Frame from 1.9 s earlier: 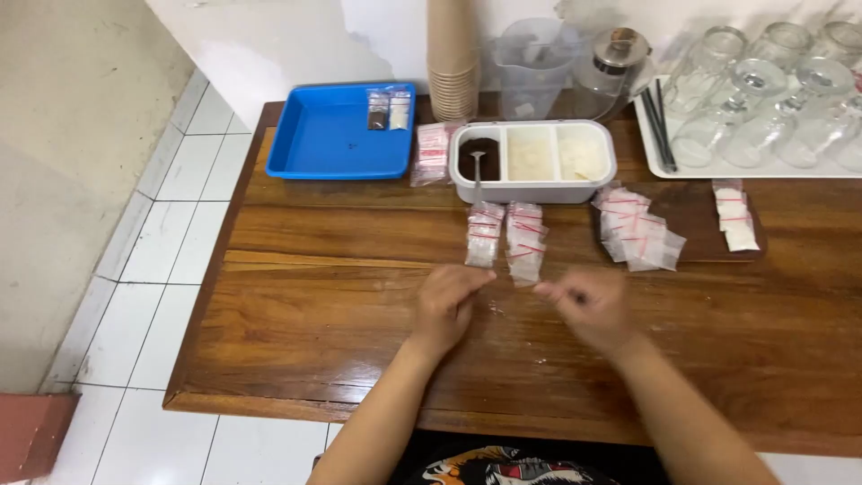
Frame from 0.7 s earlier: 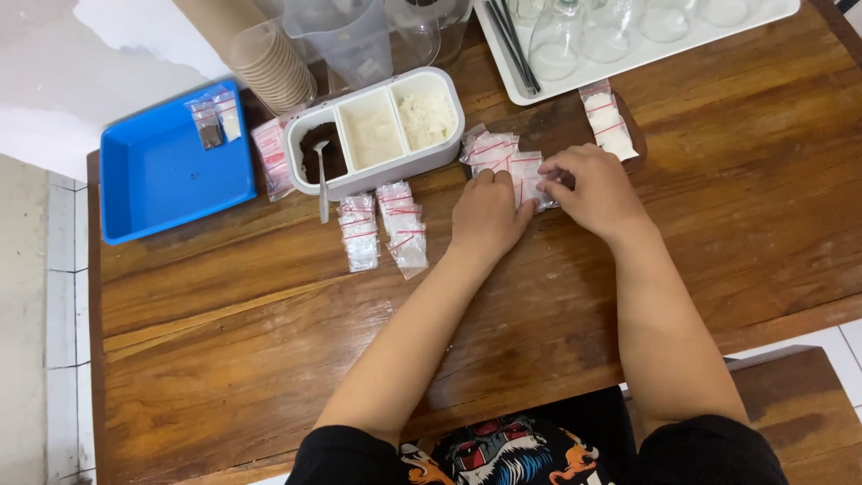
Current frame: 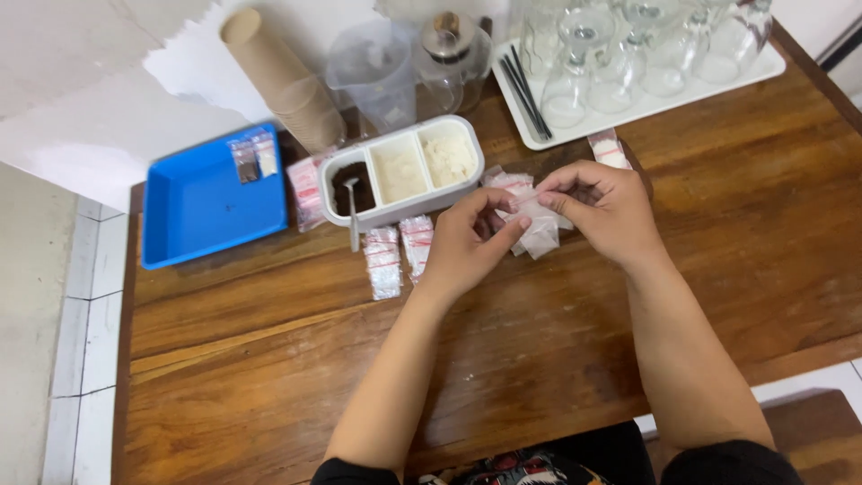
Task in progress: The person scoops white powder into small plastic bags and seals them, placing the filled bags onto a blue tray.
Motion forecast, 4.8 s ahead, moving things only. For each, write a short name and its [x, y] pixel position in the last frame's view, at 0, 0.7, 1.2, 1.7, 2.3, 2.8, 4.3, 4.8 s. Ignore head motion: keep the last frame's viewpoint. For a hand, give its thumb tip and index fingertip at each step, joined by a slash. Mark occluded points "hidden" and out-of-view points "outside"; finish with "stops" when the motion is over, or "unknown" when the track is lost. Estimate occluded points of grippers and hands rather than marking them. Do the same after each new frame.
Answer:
small clear zip bag with red stripe: [533, 209] [408, 205] [400, 206] [400, 214] [403, 221] [405, 223] [414, 212] [411, 215]
left hand: [526, 219]/[511, 208] [414, 206]/[414, 212] [411, 211]/[406, 227] [414, 217]/[402, 245] [416, 225]/[391, 244] [415, 226]/[406, 230] [422, 218]/[418, 216] [414, 222]/[413, 201]
right hand: [538, 195]/[539, 185] [419, 185]/[414, 185] [413, 188]/[410, 192] [408, 197]/[405, 205] [415, 206]/[413, 213] [421, 212]/[421, 219] [430, 201]/[429, 211] [427, 208]/[424, 211]

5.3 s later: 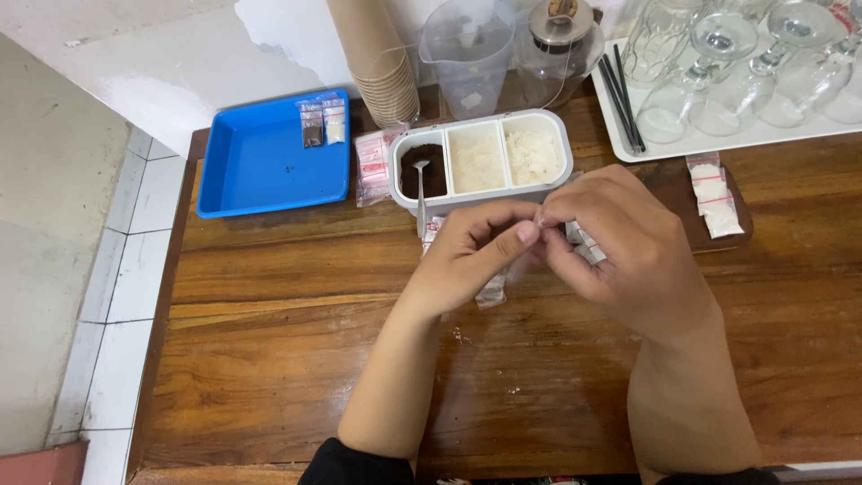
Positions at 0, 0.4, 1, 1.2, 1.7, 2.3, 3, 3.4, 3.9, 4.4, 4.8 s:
small clear zip bag with red stripe: [531, 245] [530, 265] [516, 278] [523, 280] [522, 279] [521, 272] [568, 221] [543, 222] [532, 231] [518, 223] [473, 191]
left hand: [533, 227]/[557, 223] [535, 237]/[554, 243] [539, 250]/[558, 242] [546, 252]/[554, 250] [544, 261]/[558, 252] [542, 256]/[561, 237] [529, 224]/[524, 245] [554, 243]/[553, 192] [545, 248]/[560, 221] [517, 201]/[553, 196] [457, 167]/[490, 159]
right hand: [542, 219]/[548, 220] [545, 230]/[541, 234] [541, 254]/[538, 248] [542, 253]/[549, 258] [541, 265]/[547, 245] [544, 262]/[545, 243] [589, 218]/[603, 217] [572, 218]/[568, 215] [555, 236]/[554, 242] [589, 207]/[601, 187] [567, 204]/[556, 177]

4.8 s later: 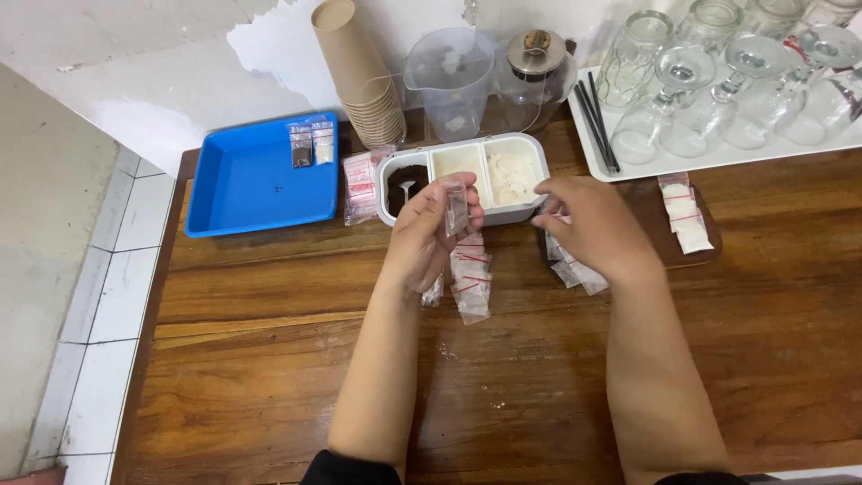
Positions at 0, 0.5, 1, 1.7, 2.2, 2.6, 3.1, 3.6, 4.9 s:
small clear zip bag with red stripe: [455, 210] [473, 179] [472, 183] [475, 184] [481, 184] [477, 184] [480, 184] [502, 197] [517, 205]
white plastic spoon: hidden [527, 169] [521, 171] [523, 166] [544, 162] [553, 163] [551, 164] [563, 140] [563, 157]
left hand: [440, 188]/[471, 180] [465, 155]/[488, 145] [470, 160]/[488, 151] [471, 161]/[491, 153] [477, 164]/[494, 153] [472, 163]/[493, 154] [474, 165]/[490, 151] [495, 173]/[504, 174] [513, 181]/[522, 180]
right hand: [544, 222]/[534, 196] [526, 173]/[525, 170] [517, 170]/[513, 175] [523, 170]/[514, 164] [550, 155]/[547, 145] [567, 153]/[563, 146] [564, 155]/[562, 148] [596, 119]/[599, 112] [579, 140]/[582, 133]

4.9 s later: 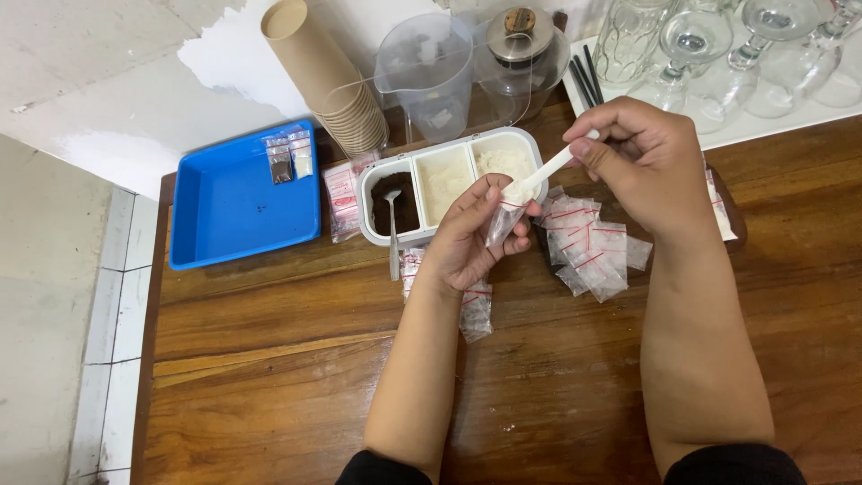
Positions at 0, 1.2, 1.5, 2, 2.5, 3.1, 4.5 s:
small clear zip bag with red stripe: [505, 220] [520, 222] [518, 220] [515, 221] [510, 223] [506, 219] [460, 192]
white plastic spoon: [552, 164] [552, 183] [555, 178] [545, 188] [537, 200] [538, 199] [529, 163]
left hand: [499, 193]/[509, 190] [514, 205]/[519, 201] [511, 205]/[519, 198] [508, 204]/[516, 196] [501, 212]/[509, 203] [499, 207]/[506, 196] [441, 174]/[459, 159]
right hand: [569, 143]/[571, 136] [584, 156]/[565, 157] [573, 158]/[560, 144] [586, 157]/[556, 166] [585, 165]/[559, 184] [588, 169]/[561, 183] [529, 160]/[524, 153]

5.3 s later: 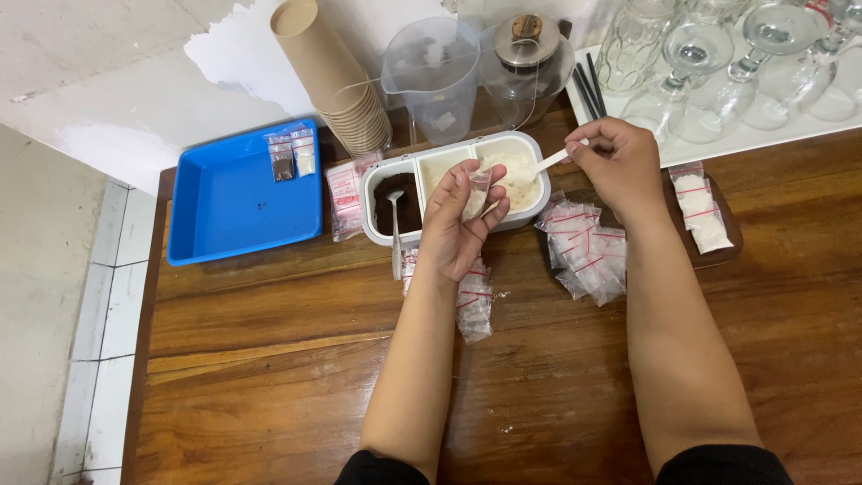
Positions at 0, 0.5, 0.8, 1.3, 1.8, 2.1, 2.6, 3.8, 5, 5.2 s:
small clear zip bag with red stripe: [475, 197] [483, 199] [492, 205] [505, 209] [507, 209] [511, 210] [511, 207] [511, 206] [503, 201] [473, 192]
white plastic spoon: [550, 160] [555, 157] [561, 146] [558, 152] [549, 169] [540, 179] [539, 181] [524, 188] [530, 173] [548, 144]
left hand: [460, 176]/[476, 166] [469, 179]/[484, 171] [481, 181]/[492, 182] [499, 187]/[507, 189] [499, 188]/[507, 194] [504, 189]/[509, 194] [502, 190]/[503, 195] [496, 191]/[501, 207] [485, 179]/[498, 191] [458, 170]/[475, 170]
right hand: [573, 146]/[568, 136] [578, 146]/[576, 135] [591, 131]/[589, 119] [583, 129]/[587, 118] [570, 150]/[565, 145] [575, 152]/[554, 163] [593, 158]/[553, 162] [536, 164]/[533, 183] [536, 158]/[543, 170] [566, 126]/[573, 128]

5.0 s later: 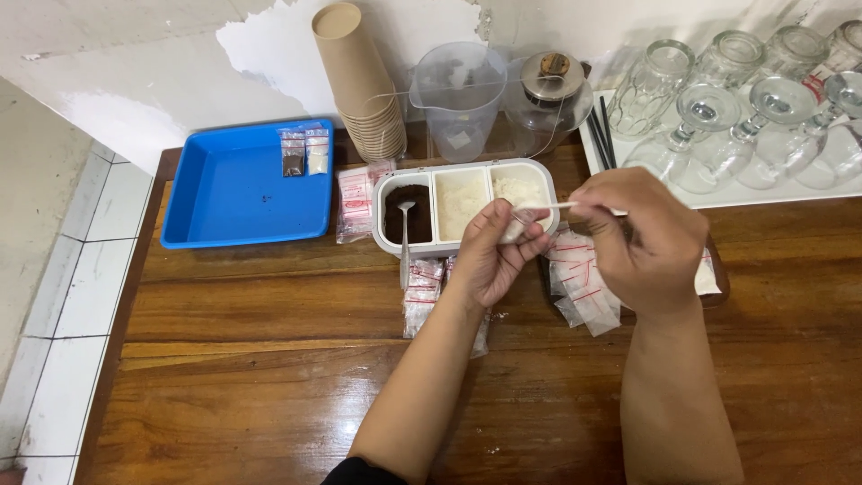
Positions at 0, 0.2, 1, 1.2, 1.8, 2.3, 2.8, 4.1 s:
small clear zip bag with red stripe: [517, 226] [488, 214] [480, 212] [481, 211] [478, 210] [478, 209] [479, 210] [518, 229]
white plastic spoon: [560, 205] [574, 179] [550, 195] [553, 197] [559, 196] [560, 197] [562, 195] [578, 188]
left hand: [503, 203]/[512, 216] [477, 191]/[492, 193] [466, 188]/[483, 197] [465, 187]/[482, 198] [460, 187]/[480, 196] [460, 187]/[481, 194] [462, 186]/[484, 192] [515, 200]/[525, 207]
right hand: [568, 191]/[574, 204] [594, 165]/[600, 168] [544, 197]/[543, 189] [559, 191]/[559, 182] [574, 185]/[578, 178] [576, 186]/[578, 180] [580, 188]/[583, 178] [593, 172]/[603, 166]

